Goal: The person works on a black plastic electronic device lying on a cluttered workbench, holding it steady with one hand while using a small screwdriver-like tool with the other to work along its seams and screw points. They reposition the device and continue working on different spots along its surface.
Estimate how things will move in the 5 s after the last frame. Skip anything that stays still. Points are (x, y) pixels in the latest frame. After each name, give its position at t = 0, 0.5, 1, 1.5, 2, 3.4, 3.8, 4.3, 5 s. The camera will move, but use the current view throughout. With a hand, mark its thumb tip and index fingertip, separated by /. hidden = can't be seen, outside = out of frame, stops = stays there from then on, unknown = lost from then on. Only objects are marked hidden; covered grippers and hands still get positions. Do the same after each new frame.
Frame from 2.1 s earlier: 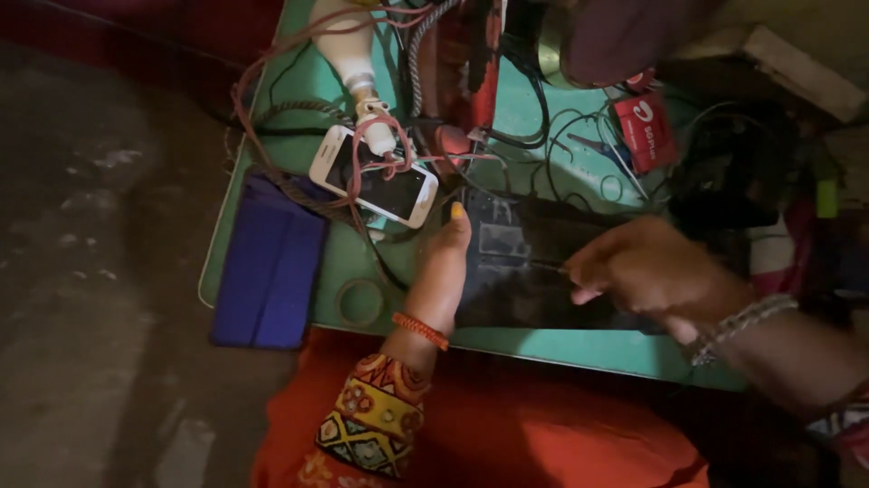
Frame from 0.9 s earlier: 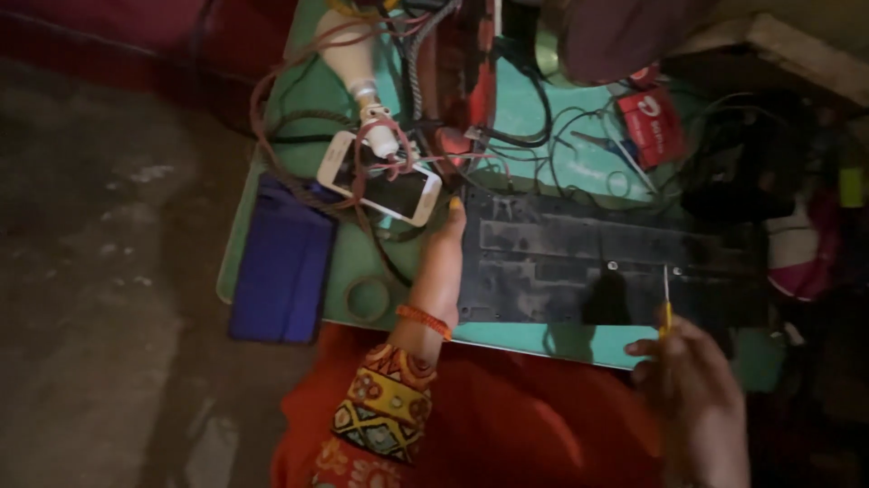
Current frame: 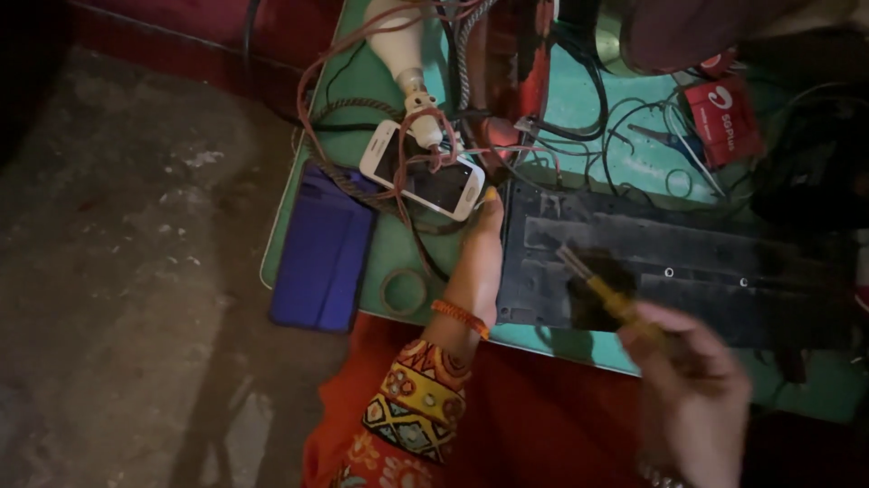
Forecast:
yellow-handled screwdriver: (622, 306) (654, 265) (631, 284) (600, 289) (580, 276) (576, 278) (574, 270) (649, 333) (641, 308)
black plastic keyboard: (668, 272) (659, 257) (670, 265) (659, 254) (653, 254) (638, 248) (636, 256) (667, 269) (679, 268)
left hand: (491, 197)/(494, 200) (478, 186)/(520, 193) (486, 189)/(491, 188) (483, 190)/(497, 191) (504, 200)/(511, 253) (500, 198)/(517, 255) (497, 200)/(516, 247) (504, 188)/(517, 204) (508, 195)/(514, 246)
right hand: (641, 329)/(647, 305) (675, 264)/(697, 254) (627, 280)/(661, 271) (576, 287)/(598, 288) (570, 296)/(565, 281) (553, 282)/(543, 277) (611, 311)/(552, 265) (667, 339)/(659, 326) (649, 312)/(643, 303)

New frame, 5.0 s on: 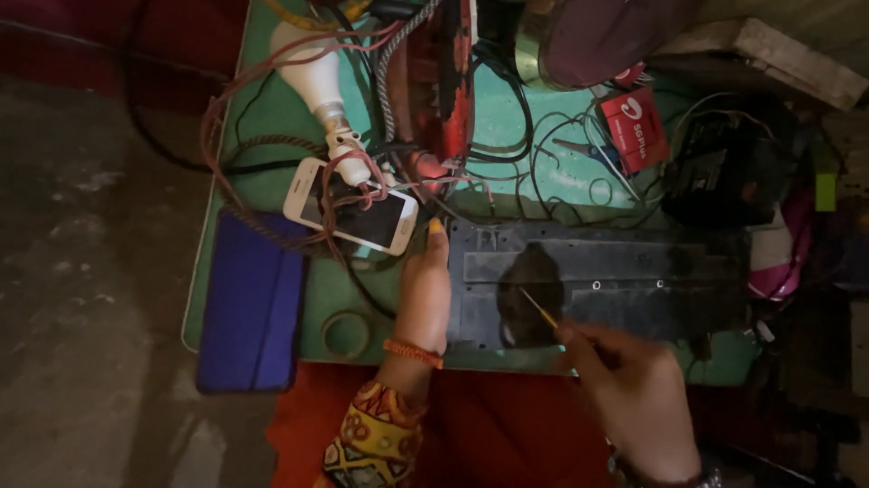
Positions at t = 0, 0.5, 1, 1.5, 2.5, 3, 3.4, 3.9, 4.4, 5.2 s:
yellow-handled screwdriver: (565, 335) (556, 323) (548, 305) (555, 302) (593, 307) (612, 309) (564, 330) (564, 336) (566, 315) (592, 303)
left hand: (432, 229)/(444, 278) (435, 230)/(445, 283) (436, 230)/(447, 275) (436, 228)/(451, 277) (438, 231)/(447, 258) (433, 231)/(434, 226) (429, 240)/(433, 229) (431, 238)/(432, 229) (437, 240)/(449, 287) (437, 240)/(448, 285)
right hand: (571, 339)/(566, 328) (557, 315)/(550, 322) (553, 314)/(545, 315) (553, 310)/(549, 303) (606, 322)/(606, 309) (616, 326)/(620, 307) (574, 333)/(565, 329) (563, 341)/(562, 334) (552, 318)/(555, 308) (589, 318)/(586, 303)

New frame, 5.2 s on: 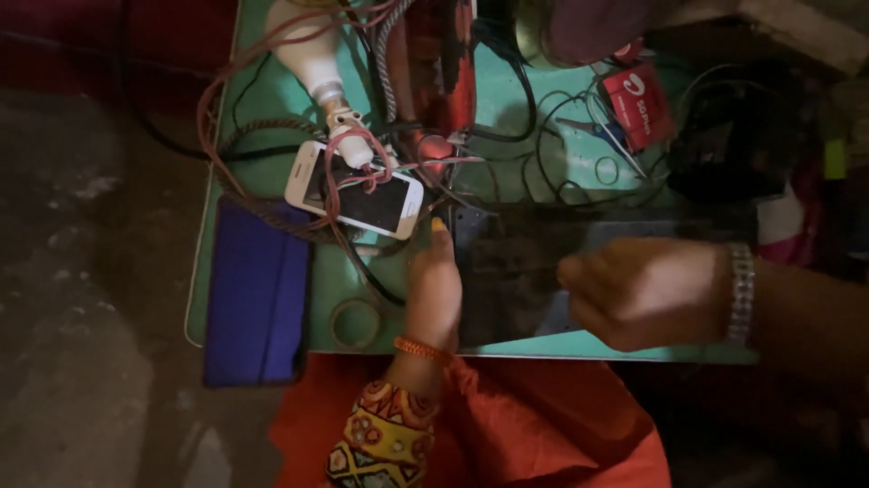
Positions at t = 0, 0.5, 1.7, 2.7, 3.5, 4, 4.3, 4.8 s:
yellow-handled screwdriver: (602, 281) (621, 271) (585, 301) (582, 296) (607, 288) (623, 283) (591, 303) (585, 302)
black plastic keyboard: (595, 264) (602, 262) (609, 261) (608, 264) (602, 225) (603, 261) stops
left hand: (437, 224)/(449, 273) (433, 215)/(451, 263) (436, 216)/(455, 256) (445, 224)/(466, 257) (445, 220)/(464, 267) stops
right hand: (599, 298)/(596, 283) (629, 297)/(619, 268) (591, 305)/(579, 293) (579, 302)/(576, 302) (572, 261)/(575, 258) (642, 305)/(630, 277) (593, 315)/(590, 295) (586, 314)/(584, 294)

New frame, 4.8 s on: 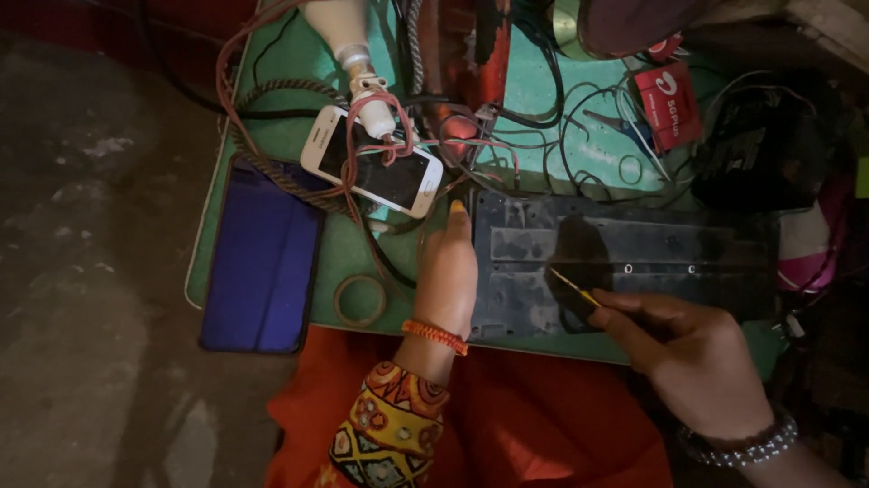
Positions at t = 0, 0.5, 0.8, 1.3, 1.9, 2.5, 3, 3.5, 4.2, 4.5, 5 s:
yellow-handled screwdriver: (602, 306) (604, 302) (604, 303) (602, 301) (590, 297) (579, 294) (566, 296) (572, 311) (563, 297) (557, 304) (562, 311)
black plastic keyboard: (625, 268) (624, 265) (623, 265) (625, 265) (615, 260) (631, 259) (633, 264) (643, 265) (644, 268) (637, 269) (632, 260)
left hand: (453, 204)/(474, 259) (452, 203)/(477, 254) (452, 203)/(472, 258) (454, 205)/(473, 257) (454, 207)/(469, 256) (461, 197)/(477, 246) (461, 206)/(482, 258) (479, 235)/(491, 251) (480, 237)/(495, 253) (470, 236)/(499, 270) (474, 248)/(478, 243)
right hand: (602, 319)/(601, 298) (607, 316)/(602, 297) (607, 317)/(603, 296) (605, 313)/(599, 291) (616, 272)/(601, 262) (598, 300)/(579, 284) (572, 295)/(560, 292) (574, 300)/(566, 317) (549, 300)/(552, 298) (548, 311)/(545, 302) (578, 310)/(539, 278)

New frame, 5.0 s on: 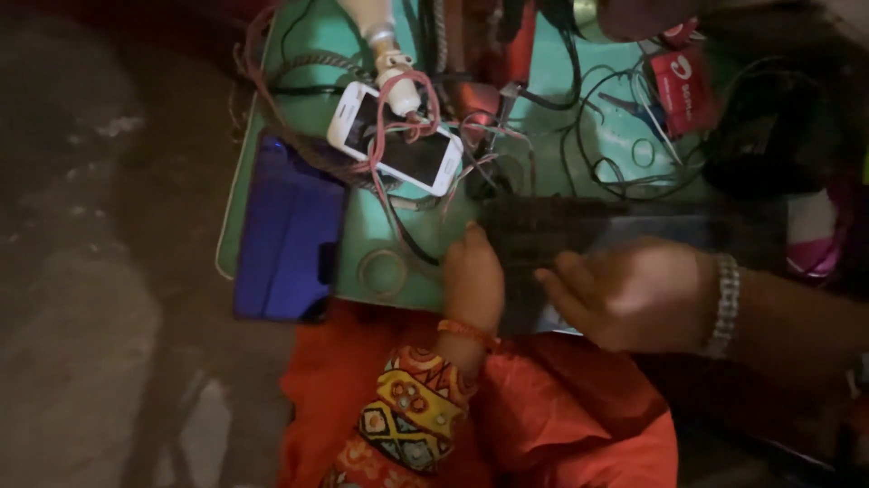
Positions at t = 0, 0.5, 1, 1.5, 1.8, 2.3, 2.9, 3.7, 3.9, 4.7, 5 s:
yellow-handled screwdriver: (566, 294) (571, 300) (572, 297) (568, 291) (567, 292) (554, 277) (538, 269) hidden hidden hidden (652, 265)
black plastic keyboard: (633, 251) (639, 259) (638, 256) (642, 253) (647, 253) (636, 244) (622, 249) (621, 255) (633, 254) (645, 245) (651, 255)
left hand: (480, 236)/(482, 232) (479, 231)/(488, 240) (471, 225)/(495, 242) (480, 232)/(482, 227) (486, 235)/(487, 231) (489, 242)/(490, 231) (473, 224)/(495, 242) (471, 230)/(488, 250) (481, 240)/(487, 244) (464, 241)/(471, 247) (466, 240)/(474, 247)
right hand: (581, 294)/(544, 262) (566, 320)/(552, 281) (578, 305)/(567, 289) (568, 306)/(564, 294) (565, 296)/(558, 300) (545, 289)/(545, 293) (542, 281)/(542, 289) (574, 311)/(536, 263) (585, 304)/(536, 259) (592, 268)/(574, 255) (640, 290)/(624, 255)

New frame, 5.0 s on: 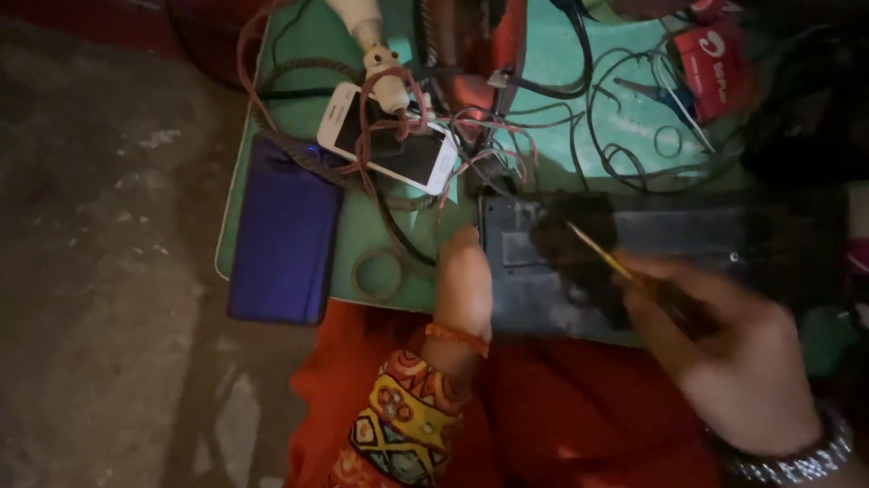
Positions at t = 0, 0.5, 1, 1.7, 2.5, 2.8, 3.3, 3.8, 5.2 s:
yellow-handled screwdriver: (638, 279) (574, 319) (559, 302) (545, 286) (533, 292) (529, 294) (577, 335) (564, 322) hidden
black plastic keyboard: (660, 260) (652, 264) (653, 261) (644, 255) (630, 260) (639, 264) (642, 269) (644, 265) (628, 258)
left hand: (461, 248)/(470, 256) (464, 246)/(476, 256) (473, 254)/(478, 247) (477, 258)/(479, 250) (461, 244)/(484, 257) (474, 256)/(480, 255) (464, 247)/(486, 264) (463, 246)/(486, 261) (459, 239)/(478, 254)
right hand: (626, 307)/(607, 268) (570, 334)/(564, 304) (552, 315)/(543, 295) (540, 310)/(542, 292) (555, 315)/(532, 285) (577, 331)/(558, 310) (581, 347)/(574, 322) (557, 335)/(555, 309) (563, 300)/(539, 276)

